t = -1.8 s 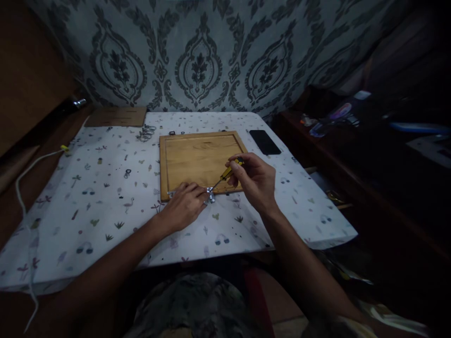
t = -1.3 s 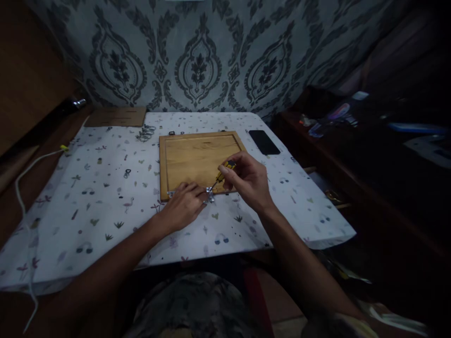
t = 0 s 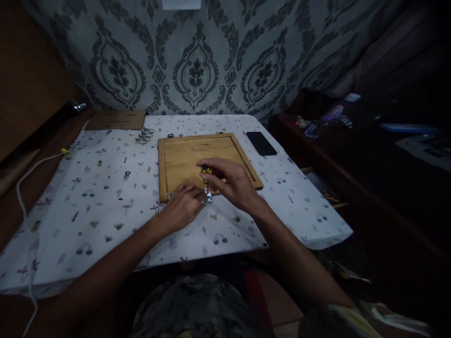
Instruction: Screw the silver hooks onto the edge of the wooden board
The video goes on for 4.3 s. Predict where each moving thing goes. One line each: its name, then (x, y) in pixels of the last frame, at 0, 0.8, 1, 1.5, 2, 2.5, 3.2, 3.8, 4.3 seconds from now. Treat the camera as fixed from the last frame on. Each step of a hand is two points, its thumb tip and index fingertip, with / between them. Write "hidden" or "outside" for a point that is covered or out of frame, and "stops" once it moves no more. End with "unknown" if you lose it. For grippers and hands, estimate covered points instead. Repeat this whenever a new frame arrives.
yellow and black screwdriver: (206, 176) (220, 175) (219, 175) (222, 173) (219, 174) stops
right hand: (200, 175)/(195, 166) (216, 171)/(217, 166) (210, 172)/(222, 172) (219, 164)/(227, 166) (212, 167)/(223, 168) (211, 169)/(219, 166) (212, 171)/(215, 161) (216, 170)/(216, 165) (217, 170)/(216, 164)

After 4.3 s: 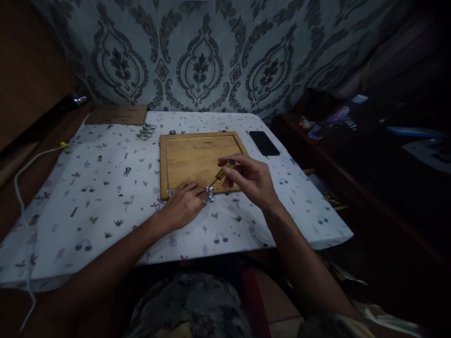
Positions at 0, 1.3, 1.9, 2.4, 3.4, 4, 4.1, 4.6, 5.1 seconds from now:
yellow and black screwdriver: (221, 173) (226, 175) (228, 173) (226, 176) (222, 175) (223, 175) (226, 175) (227, 178) (226, 180)
right hand: (222, 169)/(220, 162) (224, 166)/(227, 168) (228, 161)/(232, 164) (225, 170)/(226, 168) (210, 175)/(226, 171) (212, 169)/(226, 177) (216, 165)/(228, 173) (223, 174)/(224, 173) (223, 181)/(224, 180)

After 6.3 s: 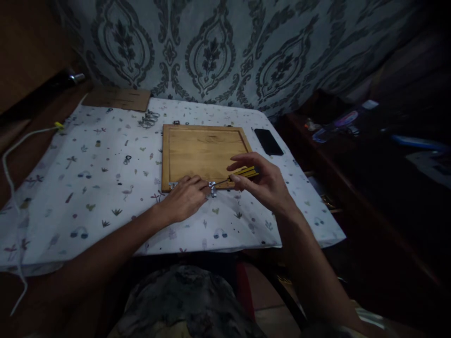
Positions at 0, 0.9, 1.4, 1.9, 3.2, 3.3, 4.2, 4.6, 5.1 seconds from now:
yellow and black screwdriver: (236, 176) (230, 173) (231, 176) (230, 176) (233, 170) (233, 170) (231, 166) stops
right hand: (228, 177)/(230, 163) (223, 169)/(230, 168) (226, 171)/(231, 168) (230, 171)/(234, 169) (238, 159)/(240, 159) (236, 160)/(237, 160) (235, 160)/(230, 155) (235, 161)/(231, 152) (233, 163)/(229, 156)

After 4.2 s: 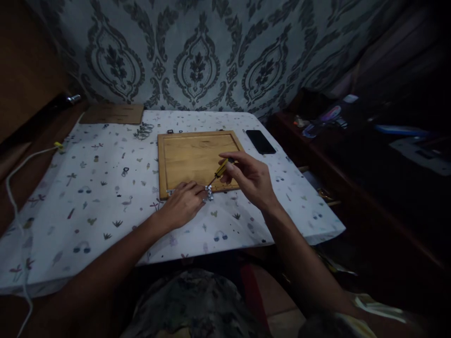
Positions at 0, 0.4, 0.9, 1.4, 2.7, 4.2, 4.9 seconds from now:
right hand: (223, 164)/(220, 159) (222, 165)/(220, 156) (221, 167)/(219, 160) (216, 172)/(222, 168) (224, 166)/(236, 168) (223, 169)/(220, 159) (214, 176)/(217, 170)

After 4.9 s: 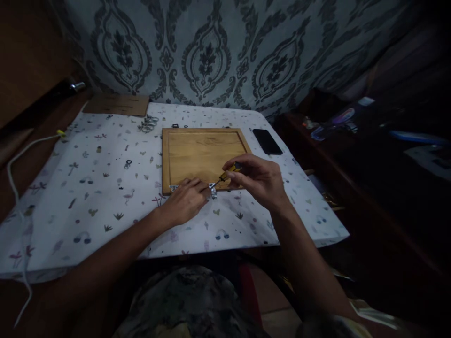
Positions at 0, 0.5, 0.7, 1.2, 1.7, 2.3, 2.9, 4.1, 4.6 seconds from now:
right hand: (222, 174)/(225, 168) (226, 173)/(222, 164) (216, 169)/(232, 172) (219, 172)/(230, 171) (222, 171)/(231, 172) (230, 164)/(238, 164) (223, 168)/(231, 168) (228, 167)/(228, 161) (232, 163)/(243, 165)

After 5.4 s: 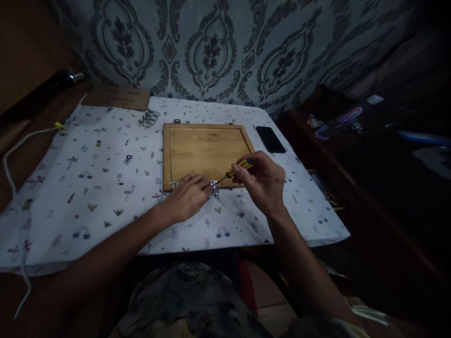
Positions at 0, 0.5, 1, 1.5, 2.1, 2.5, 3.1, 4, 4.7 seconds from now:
left hand: (207, 195)/(209, 193) (208, 197)/(209, 193) (208, 196)/(209, 193) (207, 195)/(209, 194) (206, 195)/(209, 193) (208, 196)/(210, 193) (207, 196)/(210, 193) (207, 195)/(209, 194) (212, 197)/(214, 182)

